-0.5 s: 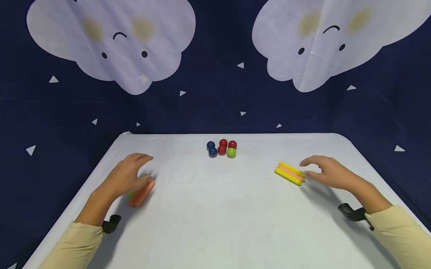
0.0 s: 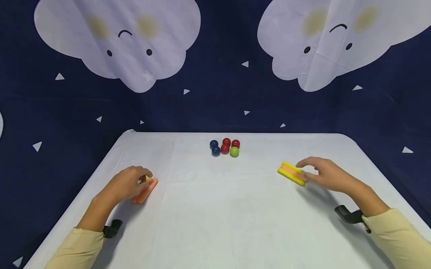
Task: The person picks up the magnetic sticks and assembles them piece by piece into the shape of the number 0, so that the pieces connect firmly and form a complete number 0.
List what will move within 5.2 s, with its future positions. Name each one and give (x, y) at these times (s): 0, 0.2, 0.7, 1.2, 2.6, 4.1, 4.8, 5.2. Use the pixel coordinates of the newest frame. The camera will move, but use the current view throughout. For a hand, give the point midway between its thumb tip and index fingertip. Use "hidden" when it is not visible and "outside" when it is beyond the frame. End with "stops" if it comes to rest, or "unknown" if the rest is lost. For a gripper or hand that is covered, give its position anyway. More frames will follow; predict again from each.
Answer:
salmon-orange magnetic stick: (148, 191) (148, 191) (149, 190) (151, 190) (186, 172) (228, 165) stops
lime-green magnetic ball: (234, 152) (234, 152) (234, 152) (234, 152) (234, 152) (234, 152) (242, 155) (248, 155)
left hand: (151, 182) (151, 185) (149, 191) (150, 193) (184, 173) (223, 164) stops
right hand: (300, 172) (297, 174) (295, 175) (293, 174) (279, 169) (240, 150) (244, 154) (248, 154)

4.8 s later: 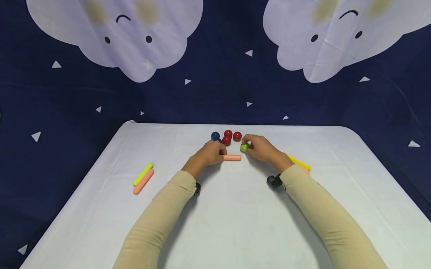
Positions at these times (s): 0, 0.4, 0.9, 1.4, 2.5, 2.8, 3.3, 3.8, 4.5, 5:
dark blue magnetic ball: (217, 144) (217, 144) (217, 144) (217, 144) (217, 144) (218, 144) (213, 147) (210, 150) stops
left hand: (225, 158) (224, 157) (224, 152) (227, 153) (211, 139) (216, 143) (214, 145) (210, 149) (206, 151) (208, 151)

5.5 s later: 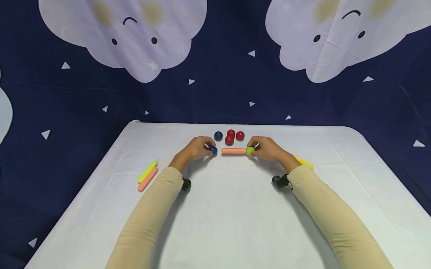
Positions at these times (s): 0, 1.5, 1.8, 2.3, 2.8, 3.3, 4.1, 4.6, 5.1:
lime-green magnetic stick: (147, 172) (147, 172) (147, 172) (147, 172) (147, 172) (148, 170) (146, 168) (142, 163) (168, 168)
left hand: (214, 150) (215, 148) (215, 148) (205, 146) (169, 157) (150, 169) (147, 168) (146, 159) (171, 163)

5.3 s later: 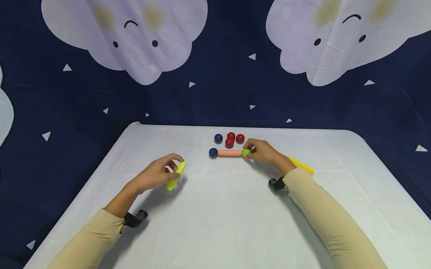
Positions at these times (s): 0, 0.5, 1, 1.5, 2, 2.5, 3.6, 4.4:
lime-green magnetic stick: (177, 176) (188, 174) (196, 171) (205, 168) (209, 167) (210, 167) (212, 167) (214, 168)
left hand: (182, 171) (193, 167) (200, 163) (208, 161) (212, 160) (212, 160) (212, 160) (216, 152)

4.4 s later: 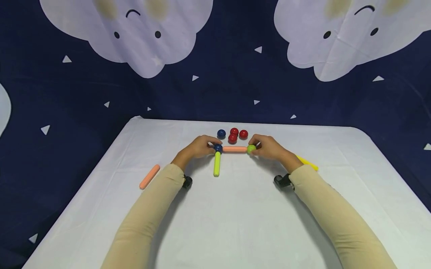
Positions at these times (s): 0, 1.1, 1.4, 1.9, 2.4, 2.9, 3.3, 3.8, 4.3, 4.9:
red magnetic ball: (243, 134) (243, 134) (243, 134) (251, 135) (252, 136) (254, 136) (248, 147) (233, 185) (225, 184) (221, 179)
right hand: (251, 149) (250, 133) (246, 131) (251, 134) (253, 136) (253, 136) (247, 149) (233, 187) (224, 185) (221, 181)

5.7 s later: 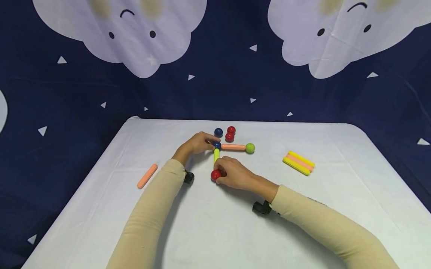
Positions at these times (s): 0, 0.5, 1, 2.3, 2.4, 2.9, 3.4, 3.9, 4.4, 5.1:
left hand: (218, 145) (218, 145) (218, 145) (218, 145) (218, 145) (217, 142) (207, 144) (194, 151) (177, 154) (164, 156)
right hand: (216, 177) (228, 168) (246, 157) (277, 164) (277, 163) (273, 161) (270, 157) (260, 154) (246, 155) (222, 146)

